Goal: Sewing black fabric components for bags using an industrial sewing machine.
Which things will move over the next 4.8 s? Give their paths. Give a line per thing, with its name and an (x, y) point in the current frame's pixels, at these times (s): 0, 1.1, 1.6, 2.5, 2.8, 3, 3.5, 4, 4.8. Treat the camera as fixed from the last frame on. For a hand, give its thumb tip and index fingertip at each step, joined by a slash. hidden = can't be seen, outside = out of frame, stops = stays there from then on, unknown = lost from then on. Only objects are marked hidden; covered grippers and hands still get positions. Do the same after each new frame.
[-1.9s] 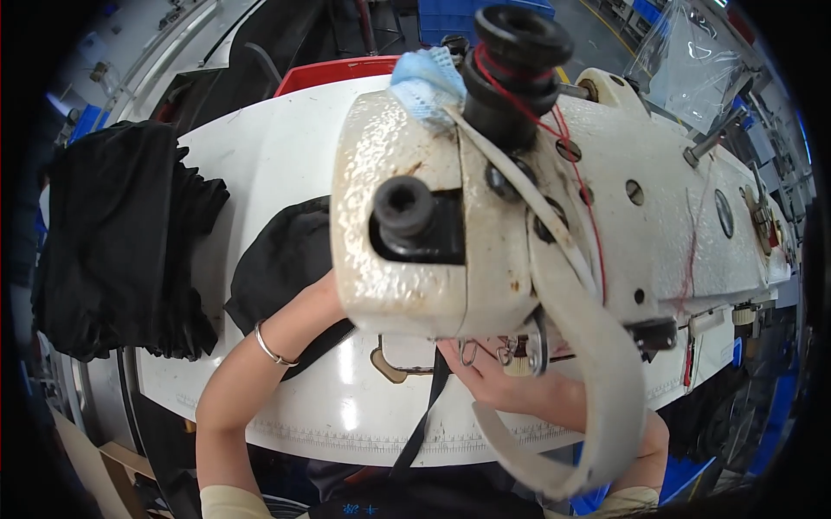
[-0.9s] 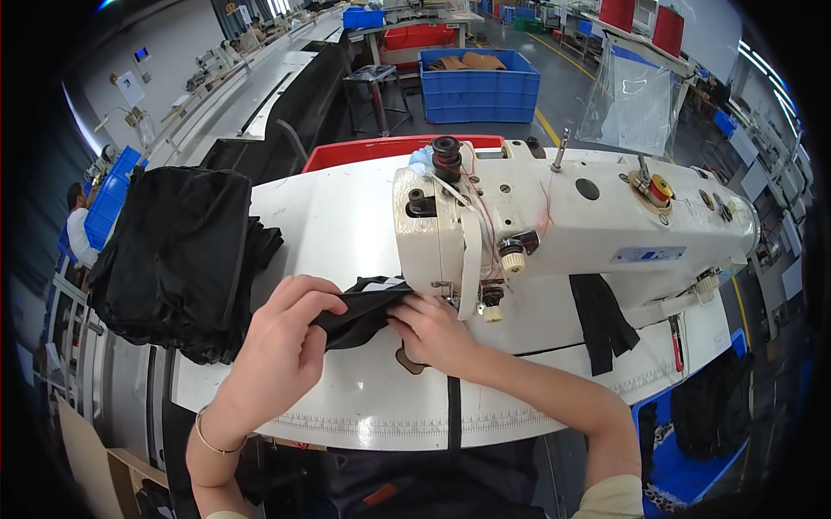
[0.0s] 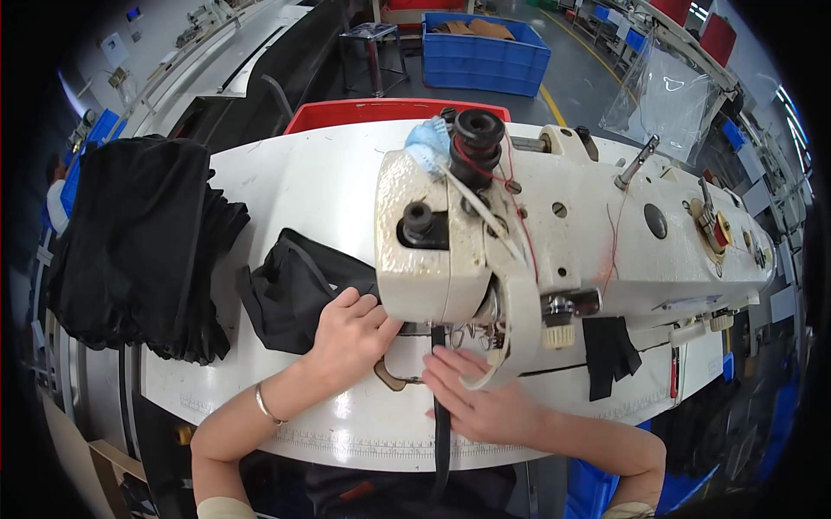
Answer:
black fabric pouch: (305, 296) (302, 299) (269, 315) (256, 317) (280, 321) (284, 328) (281, 329) (298, 292) (307, 293)
black zipper strip: (441, 409) (445, 396) (433, 411) (421, 412) (434, 404) (436, 405) (436, 408) (434, 394) (430, 394)
left hand: (382, 334)/(393, 318) (388, 353)/(405, 335) (390, 366)/(403, 353) (398, 362)/(409, 353) (401, 372)/(418, 354) (410, 371)/(426, 353) (402, 380)/(425, 357) (404, 371)/(425, 352) (405, 356)/(422, 336)
right hand: (443, 413)/(430, 379) (464, 381)/(441, 360) (444, 400)/(425, 367) (439, 388)/(426, 356) (441, 398)/(431, 380) (444, 403)/(440, 390) (446, 405)/(446, 398) (437, 409)/(417, 376) (452, 387)/(438, 357)

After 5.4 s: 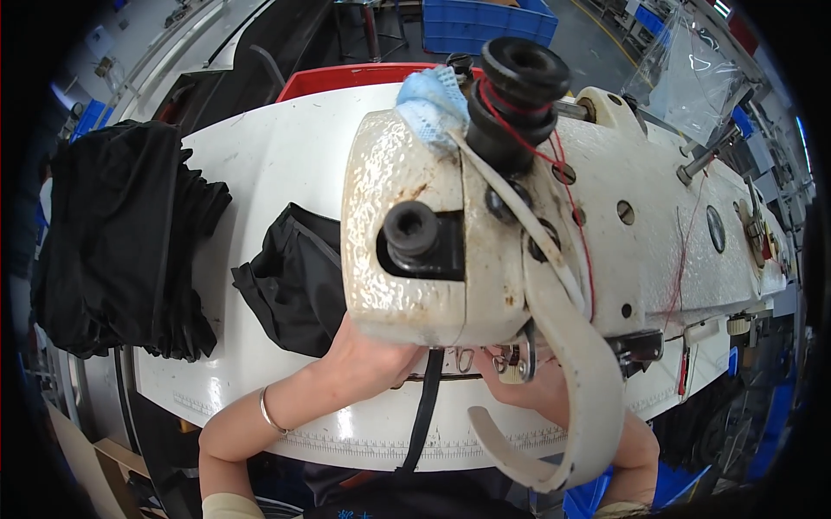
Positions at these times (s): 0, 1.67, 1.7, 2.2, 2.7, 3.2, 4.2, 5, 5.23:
black fabric pouch: (296, 279) (267, 299) (271, 297) (376, 353) (370, 337) (373, 363) (333, 370) hidden hidden
black zipper strip: (427, 402) (424, 398) (424, 394) (442, 382) (439, 382) (445, 377) hidden hidden hidden
left hand: (417, 338)/(432, 321) (398, 355)/(421, 339) (392, 354)/(414, 339) (397, 471)/(400, 460) (353, 437)/(379, 422) (414, 457)/(425, 443) (413, 391)/(433, 369) (407, 370)/(420, 357) (415, 365)/(426, 357)
right hand: (486, 352)/(473, 332) (453, 380)/(447, 367) (453, 380)/(443, 365) (458, 456)/(444, 441) (460, 460)/(450, 449) (464, 463)/(454, 445) (466, 392)/(452, 379) (467, 383)/(466, 371) (470, 384)/(469, 370)

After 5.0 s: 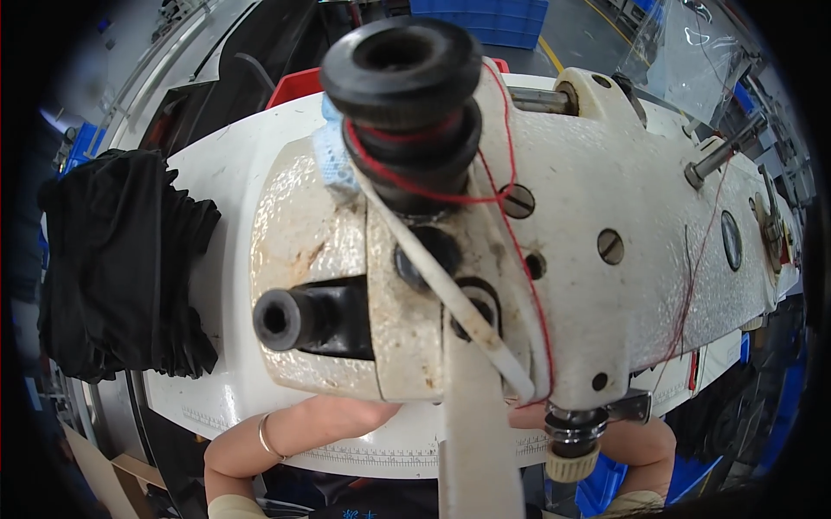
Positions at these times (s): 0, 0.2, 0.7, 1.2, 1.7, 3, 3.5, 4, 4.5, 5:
black fabric pouch: hidden hidden hidden hidden (312, 303) (367, 398) (644, 435) (644, 435) hidden hidden
left hand: (404, 378)/(415, 365) (409, 374)/(419, 366) (405, 383)/(419, 365) (402, 375)/(424, 353) (394, 327)/(412, 308) outside (416, 446)/(446, 435) (433, 455)/(449, 447) (96, 407)/(82, 400) (116, 269)/(107, 243)
right hand: (465, 389)/(463, 377) (469, 389)/(467, 376) (477, 378)/(478, 366) (469, 390)/(446, 366) (461, 358)/(469, 354) (391, 464)/(402, 410) (644, 477)/(671, 449) (598, 438)/(603, 416) (235, 442)/(186, 401) (124, 17)/(147, 33)

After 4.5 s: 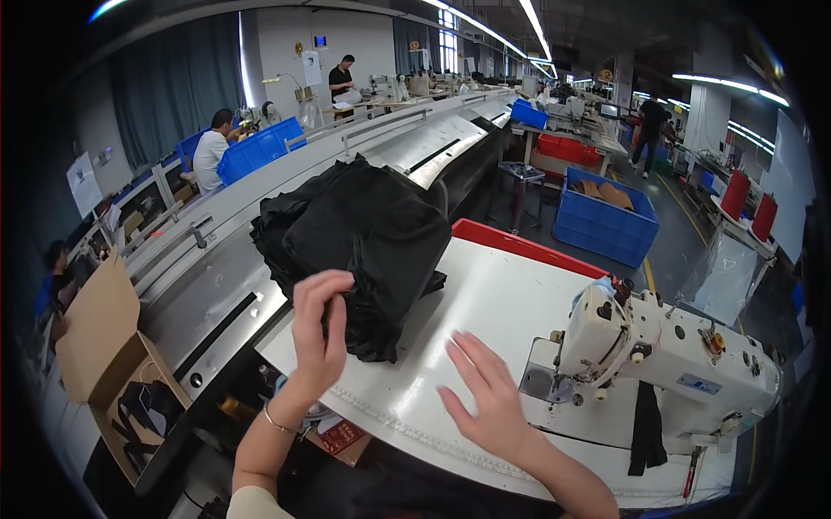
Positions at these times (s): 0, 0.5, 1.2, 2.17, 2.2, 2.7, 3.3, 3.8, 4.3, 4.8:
black fabric pouch with white label: hidden (520, 198) (449, 391) (490, 431) (490, 434) (487, 431) (497, 419) (516, 403) (519, 390) (519, 390)
left hand: (347, 300)/(354, 286) (377, 255)/(372, 234) (476, 430)/(481, 414) (533, 388)/(530, 377) (536, 388)/(531, 377) (536, 376)/(547, 363) (528, 367)/(544, 351) (511, 384)/(519, 361) (609, 433)/(632, 418) (640, 405)/(641, 397)
right hand: (444, 392)/(458, 346) (561, 197)/(544, 197) (398, 470)/(398, 441) (514, 487)/(506, 459) (515, 491)/(507, 463) (522, 470)/(518, 446) (530, 458)/(527, 435) (619, 422)/(623, 409) (635, 397)/(641, 385) (701, 454)/(706, 431)

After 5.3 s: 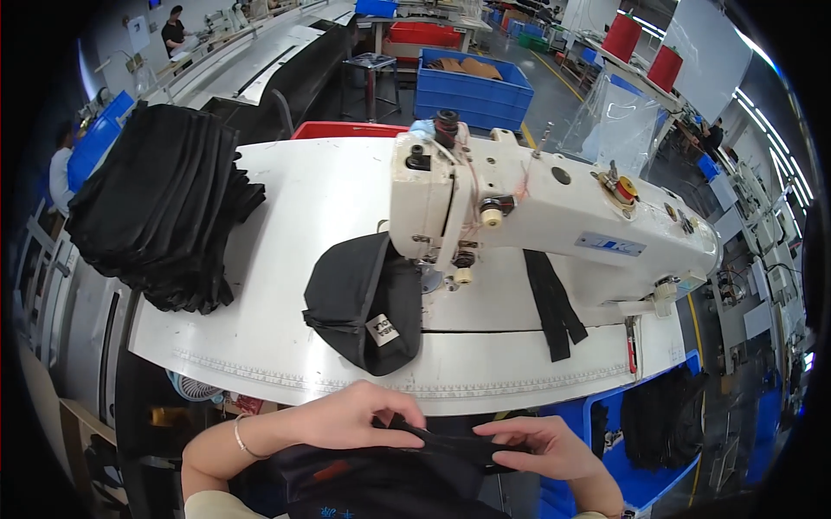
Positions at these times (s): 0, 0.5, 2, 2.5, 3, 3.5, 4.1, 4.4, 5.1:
black fabric pouch with white label: (364, 305) (364, 305) (347, 261) (316, 266) (301, 260) (303, 264) (299, 266) (303, 266) (312, 274)
black zipper strip: (454, 444) (396, 418) (412, 360) (420, 380) (413, 392) (415, 390) (413, 386) (412, 381) (412, 374)
left hand: (416, 443)/(424, 430) (385, 427)/(386, 410) (381, 328)/(389, 307) (402, 332)/(408, 316) (381, 328)/(399, 315) (383, 333)/(402, 321) (377, 340)/(399, 327) (374, 337)/(395, 327) (390, 339)/(404, 323)
right hand: (497, 456)/(480, 421) (398, 426)/(403, 402) (442, 345)/(428, 318) (428, 356)/(420, 331) (434, 352)/(429, 338) (445, 354)/(433, 336) (440, 353)/(428, 336) (437, 349)/(427, 334) (428, 348)/(418, 338)

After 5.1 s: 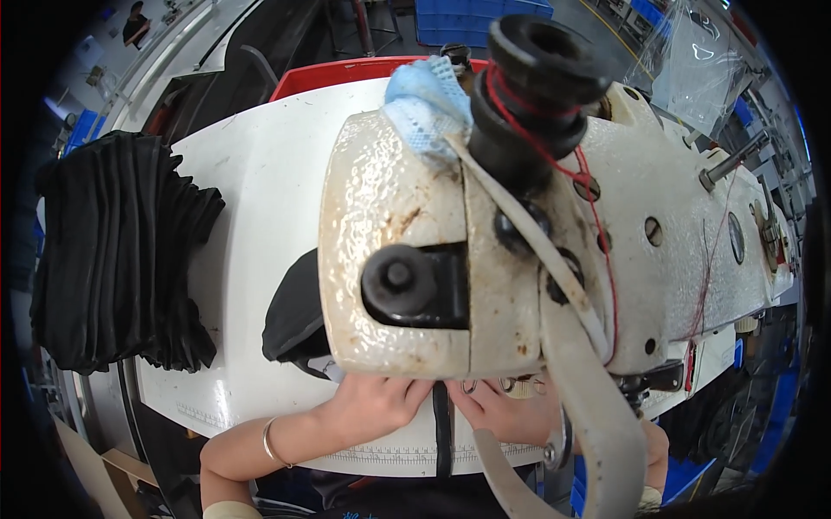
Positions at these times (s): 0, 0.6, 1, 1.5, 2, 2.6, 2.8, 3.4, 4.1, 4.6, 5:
black fabric pouch with white label: (296, 315) (295, 288) (302, 290) (307, 322) (287, 374) (301, 301) (345, 348) (358, 376) (370, 377) stops
black zipper strip: (443, 423) (445, 421) (440, 407) (444, 418) (442, 432) (443, 408) (448, 388) (448, 398) (442, 389) (444, 398) (444, 390)
left hand: (412, 381)/(429, 361) (406, 359)/(432, 342) (387, 385)/(394, 360) (412, 385)/(423, 355) (406, 403)/(430, 381) (406, 364)/(418, 350) (381, 456)/(381, 447) (385, 467)/(392, 454) (407, 482)/(425, 466) (397, 481)/(417, 465) (411, 476)/(432, 460)
right hand: (463, 386)/(449, 374) (470, 370)/(471, 364) (487, 375)/(466, 349) (465, 392)/(452, 377) (462, 409)/(442, 396) (473, 382)/(451, 367) (459, 470)/(437, 465) (456, 503)/(444, 471) (461, 490)/(450, 476) (460, 489)/(451, 476) (457, 495)/(449, 476)

